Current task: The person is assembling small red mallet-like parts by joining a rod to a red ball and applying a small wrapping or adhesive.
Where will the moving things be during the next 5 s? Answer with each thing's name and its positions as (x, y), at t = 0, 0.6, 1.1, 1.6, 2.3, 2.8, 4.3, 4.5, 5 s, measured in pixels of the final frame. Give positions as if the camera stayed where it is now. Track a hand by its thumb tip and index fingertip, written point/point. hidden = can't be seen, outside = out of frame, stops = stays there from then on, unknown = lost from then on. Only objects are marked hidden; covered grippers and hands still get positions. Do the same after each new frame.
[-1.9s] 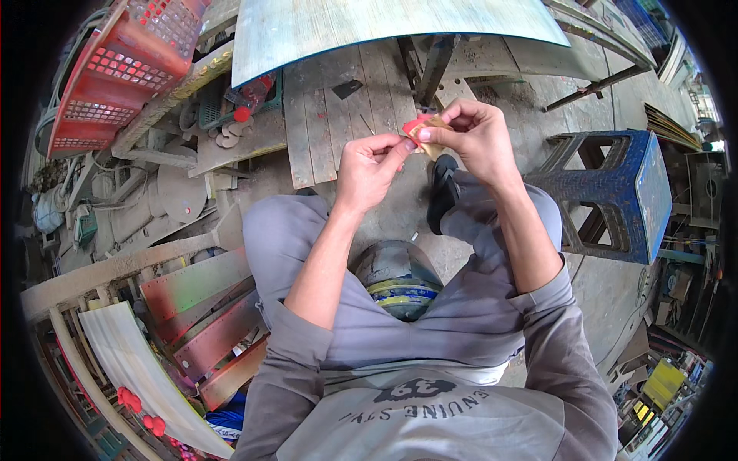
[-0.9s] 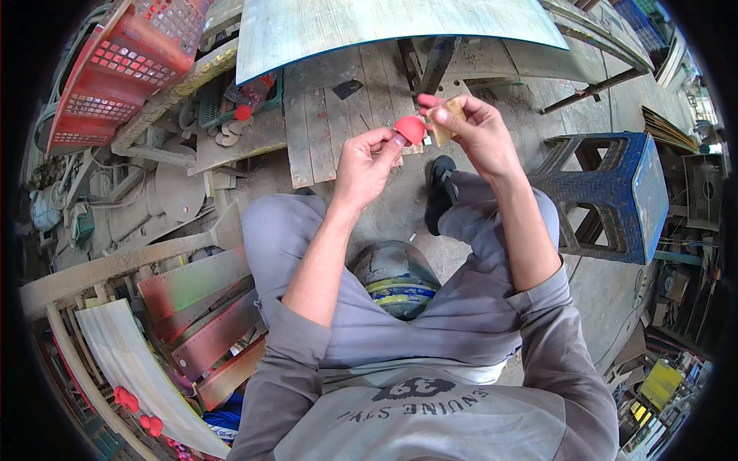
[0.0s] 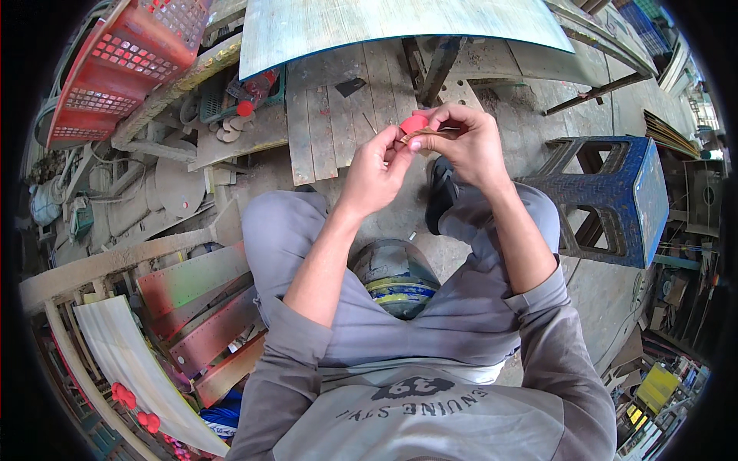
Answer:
small folded tan paper piece: (431, 134) (448, 115) (449, 122) (426, 128) (421, 133) (426, 128) (424, 130) (451, 114) (436, 121)
right hand: (416, 140)/(432, 134) (434, 109)/(433, 112) (438, 115)/(441, 115) (415, 135)/(429, 132) (411, 136)/(435, 133) (420, 121)/(427, 121) (414, 139)/(437, 135) (441, 107)/(456, 109) (425, 124)/(448, 125)

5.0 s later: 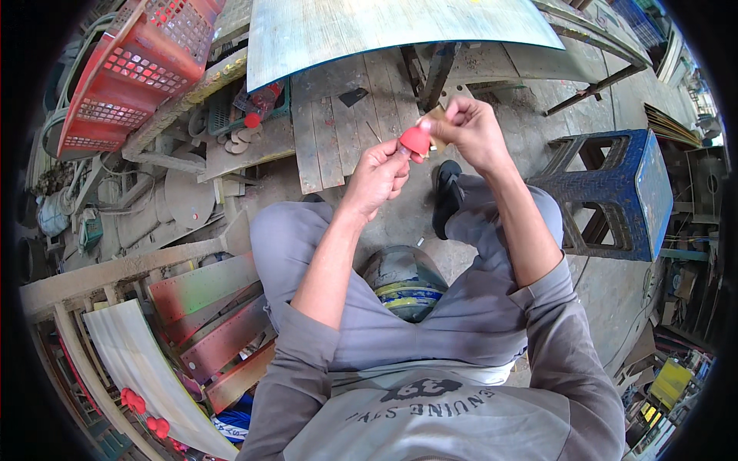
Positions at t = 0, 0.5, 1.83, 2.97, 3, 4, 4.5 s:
small folded tan paper piece: (436, 126) (425, 136) (442, 130) (454, 120) (455, 120) (423, 136) (431, 144)
left hand: (409, 146)/(419, 160) (406, 141)/(419, 155) (417, 141)/(429, 153) (406, 147)/(404, 153) (406, 146)/(403, 152) (395, 139)/(415, 137) (381, 119)/(420, 130)
right hand: (426, 129)/(448, 129) (415, 144)/(436, 142) (432, 124)/(447, 124) (442, 110)/(456, 113) (441, 111)/(455, 115) (409, 139)/(426, 135) (417, 146)/(437, 139)

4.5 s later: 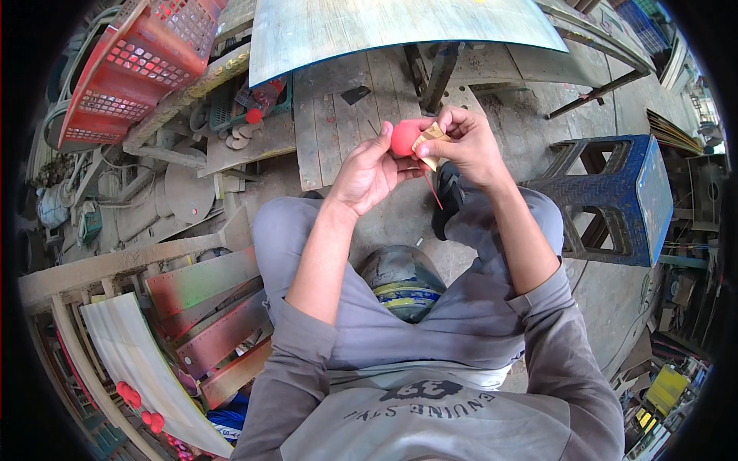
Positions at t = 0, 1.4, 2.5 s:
red ball on a thin rod: (406, 137) (430, 175) (412, 133)
small folded tan paper piece: (431, 144) (446, 124) (450, 118)
left hand: (383, 117)/(421, 129) (430, 183)/(441, 160) (417, 148)/(413, 127)
right hand: (417, 146)/(437, 139) (436, 124)/(454, 126) (437, 110)/(446, 112)

